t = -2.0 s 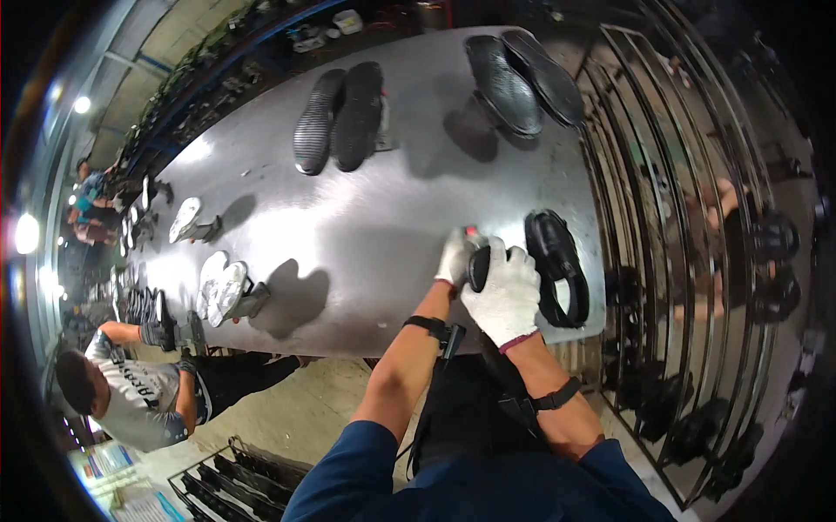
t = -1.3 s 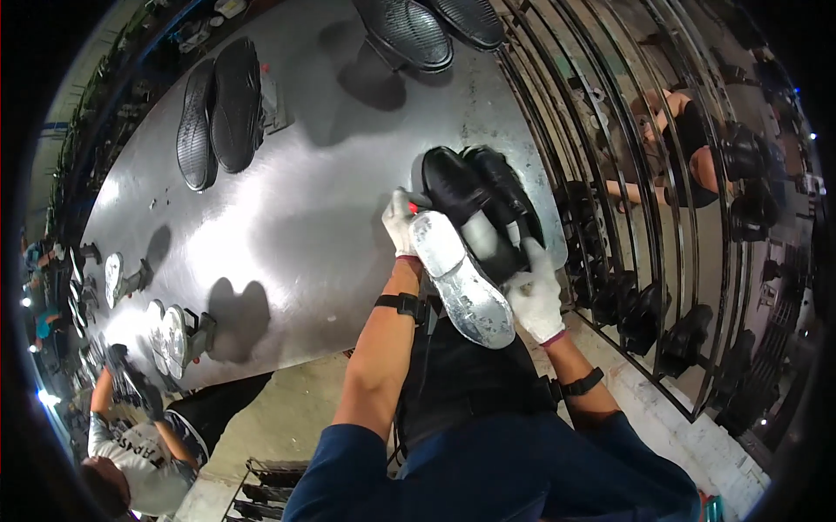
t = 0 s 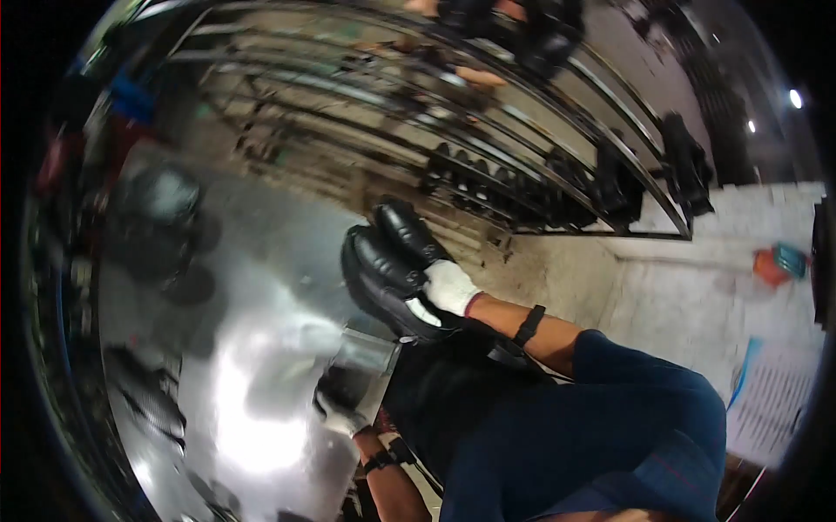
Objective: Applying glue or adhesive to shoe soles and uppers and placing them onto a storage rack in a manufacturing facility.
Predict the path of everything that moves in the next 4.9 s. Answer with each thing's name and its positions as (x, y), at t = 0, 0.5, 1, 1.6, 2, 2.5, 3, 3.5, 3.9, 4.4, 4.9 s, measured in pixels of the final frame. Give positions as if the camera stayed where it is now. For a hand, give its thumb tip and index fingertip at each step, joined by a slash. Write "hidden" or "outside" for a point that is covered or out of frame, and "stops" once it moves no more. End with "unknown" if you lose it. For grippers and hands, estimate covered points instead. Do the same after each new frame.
black leather shoe: (413, 238) (552, 174) (510, 211) hidden hidden hidden hidden hidden hidden hidden hidden
black leather shoe: (385, 281) (519, 175) (491, 213) hidden hidden hidden hidden hidden hidden hidden hidden
black leather shoe: (146, 392) (146, 392) (146, 392) (146, 392) (161, 383) (346, 341) (362, 352) (437, 297) (347, 280) stops
silver metal shoe last: hidden hidden hidden hidden hidden hidden hidden (368, 384) (339, 397) (242, 490) outside
left hand: (319, 390)/(321, 383) (319, 378)/(328, 376) (324, 391)/(330, 387) (224, 397)/(221, 378) (188, 397)/(186, 386) (280, 353)/(282, 338) (297, 304)/(306, 294) (281, 340)/(270, 325) (321, 345)/(322, 325) (245, 487)/(235, 469) (164, 387)/(168, 373)
right hand: (424, 277)/(428, 276) (555, 175)/(559, 172) (510, 215)/(512, 212) (422, 216)/(416, 227) (341, 278)/(343, 281) (363, 364)/(344, 329) (327, 376)/(308, 338) (444, 332)/(459, 311) (397, 352)/(384, 327) (338, 318)/(335, 307) (348, 312)/(340, 299)

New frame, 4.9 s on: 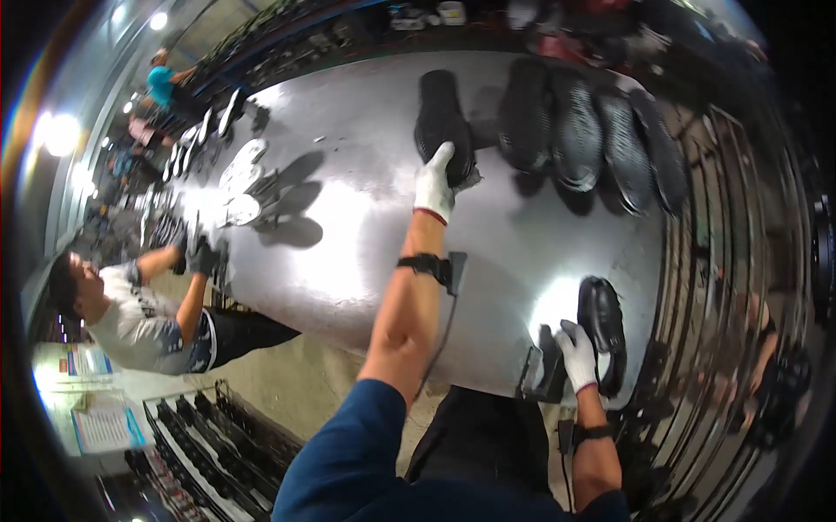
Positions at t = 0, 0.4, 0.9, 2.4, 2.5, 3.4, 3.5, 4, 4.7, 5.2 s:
black leather shoe: (602, 333) (602, 333) (602, 333) (613, 297) (624, 297) (665, 379) (670, 368) hidden hidden hidden
black leather shoe: (443, 127) (523, 347) (548, 372) (570, 296) (580, 296) (660, 356) (661, 353) hidden hidden hidden
black leather shoe: (660, 150) (660, 150) (660, 150) (660, 150) (660, 150) (657, 153) (657, 154) (655, 155) (542, 375) (563, 476)
silver metal shoe last: hidden hidden hidden (338, 268) (231, 239) stops
left hand: (444, 148)/(452, 149) (492, 281)/(500, 275) (528, 319)/(533, 312) (322, 263)/(344, 250) (330, 257)/(350, 253) (465, 335)/(465, 333) (455, 328)/(460, 329) (493, 338)/(493, 331) (532, 300)/(531, 296) (554, 398)/(568, 381)
right hand: (557, 334)/(561, 322) (551, 380)/(560, 340) (534, 353)/(574, 322) (590, 318)/(607, 322) (592, 313)/(605, 315) (655, 370)/(660, 372) (650, 344)/(654, 342) (659, 183)/(649, 183) (534, 412)/(569, 384) (537, 483)/(576, 476)

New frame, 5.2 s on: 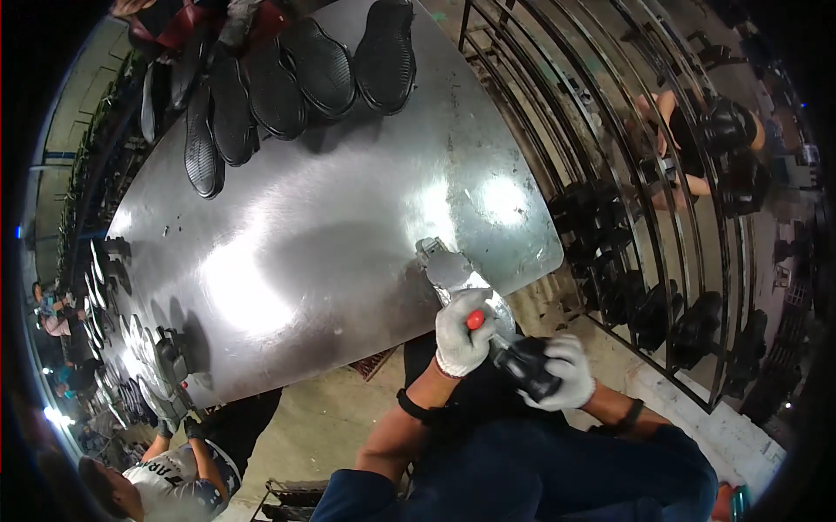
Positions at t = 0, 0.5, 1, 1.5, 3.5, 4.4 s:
black leather shoe: (529, 365) (467, 228) (467, 228) (467, 228) (472, 179) (662, 270)
black leather shoe: (387, 55) (387, 55) (387, 55) (421, 152) (448, 219) (649, 248)
silver metal shoe last: (468, 290) (458, 297) (297, 262) (145, 342) stops
left hand: (463, 299)/(462, 276) (427, 228)/(429, 224) (264, 272)/(282, 250) (406, 205)/(382, 193) (234, 322)/(248, 290) (345, 284)/(356, 285)
right hand: (522, 383)/(546, 356) (505, 312)/(509, 289) (422, 119)/(424, 115) (445, 172)/(447, 170) (479, 219)/(488, 206) (648, 268)/(651, 270)

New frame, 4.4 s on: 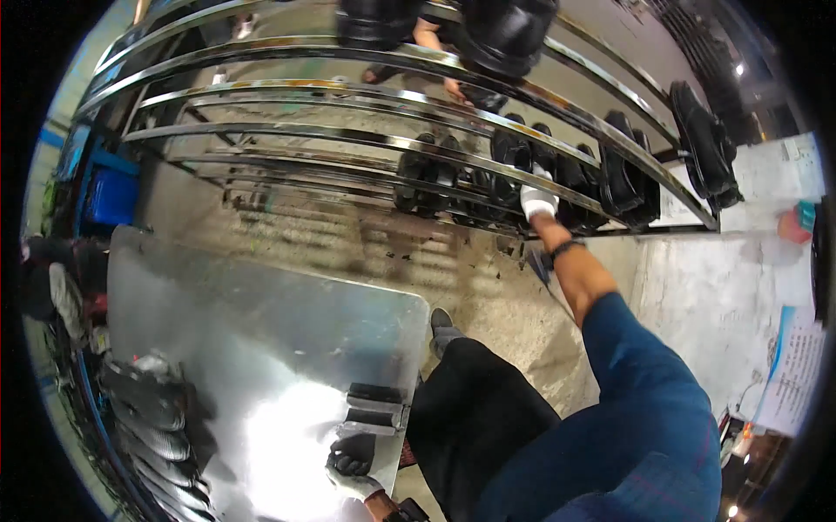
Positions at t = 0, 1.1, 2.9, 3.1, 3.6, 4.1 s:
black leather shoe: hidden (330, 426) (309, 385) stops
black leather shoe: (148, 449) (148, 449) (148, 449) (144, 441) (297, 433) (327, 445)
left hand: (325, 462)/(333, 454) (270, 386)/(276, 376) (279, 512)/(269, 493) (297, 499)/(297, 509) (260, 400)/(261, 392) (282, 397)/(278, 389)
right hand: (527, 173)/(533, 169) (372, 433)/(361, 414) (212, 417)/(216, 400) (147, 400)/(157, 402) (336, 412)/(316, 391) (321, 463)/(274, 439)

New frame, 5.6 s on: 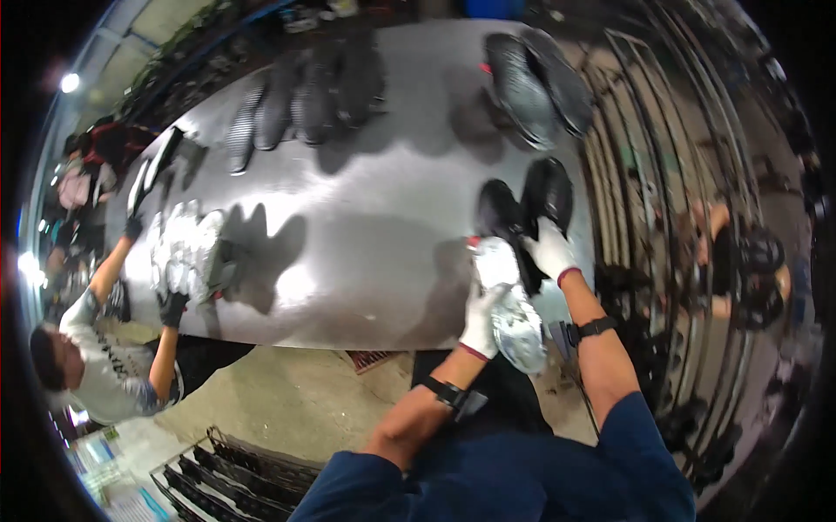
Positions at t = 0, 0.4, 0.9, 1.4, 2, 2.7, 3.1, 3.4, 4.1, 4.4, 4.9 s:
black leather shoe: (546, 209) (539, 207) (600, 268) (634, 277) hidden hidden hidden hidden hidden hidden hidden
black leather shoe: (503, 228) (498, 230) (566, 252) (616, 261) hidden hidden hidden hidden hidden hidden hidden
black leather shoe: (362, 76) (362, 76) (362, 76) (362, 76) (362, 76) (507, 242) (510, 314) (494, 289) (558, 247) stops
silver metal shoe last: (508, 303) (275, 274) hidden hidden hidden hidden hidden hidden hidden hidden hidden
silver metal shoe last: hidden hidden hidden hidden hidden hidden hidden hidden (508, 310) (507, 286) (273, 255)
left hand: (502, 287)/(496, 266) (248, 283)/(262, 263) (324, 300)/(340, 304) (329, 286)/(341, 286) (332, 117)/(340, 114) (435, 227)/(438, 222) (482, 243)/(477, 238) (483, 230)/(479, 221) (475, 222)/(484, 227) (482, 266)/(488, 254) (281, 261)/(294, 241)
right hand: (525, 238)/(538, 222) (523, 234)/(534, 237) (582, 274)/(581, 271) (622, 280)/(624, 282) (530, 264)/(526, 281) (526, 269)/(519, 250) (519, 341)/(536, 313) (495, 295)/(520, 257) (557, 337)/(569, 317) (535, 305)/(537, 286) (513, 257)/(506, 255)

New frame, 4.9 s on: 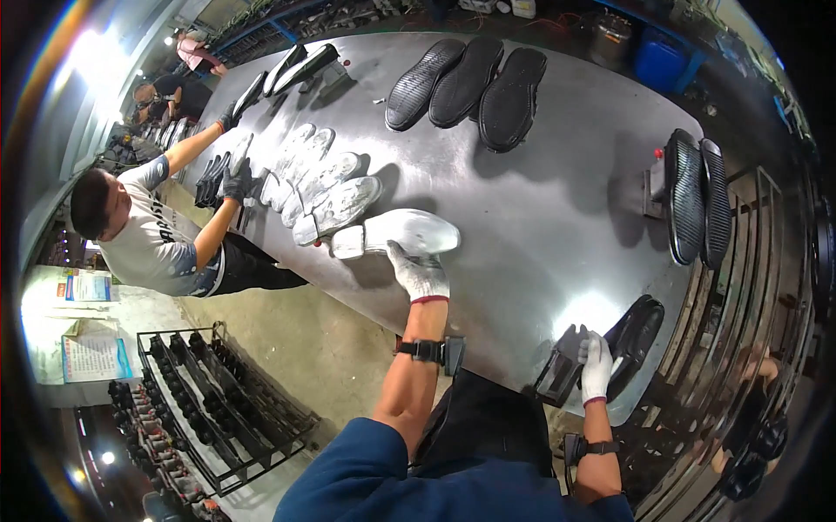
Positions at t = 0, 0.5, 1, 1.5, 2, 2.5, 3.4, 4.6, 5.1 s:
black leather shoe: (631, 345) (631, 345) (631, 345) (631, 345) (631, 345) (631, 345) (631, 327) hidden hidden
black leather shoe: (511, 99) (540, 112) (577, 346) (588, 369) (585, 486) (623, 352) (601, 323) hidden hidden
black leather shoe: (466, 82) (466, 82) (466, 82) (466, 82) (466, 82) (466, 82) hidden (488, 82) (528, 119)
silver metal shoe last: hidden hidden hidden hidden (572, 406) (556, 390) (342, 242) (389, 262) (389, 262)
left hand: (397, 242)/(415, 226) (530, 118)/(529, 116) (560, 276)/(563, 271) (584, 300)/(583, 301) (574, 375)/(582, 350) (569, 341)/(575, 333) (358, 289)/(379, 279) (448, 98)/(446, 112) (535, 143)/(526, 133)
right hand: (596, 338)/(589, 332) (596, 343)/(593, 341) (592, 386)/(597, 356) (572, 362)/(611, 334) (558, 499)/(577, 498) (603, 410)/(635, 394) (611, 369)/(616, 373) (605, 340)/(595, 349) (604, 336)/(593, 345)

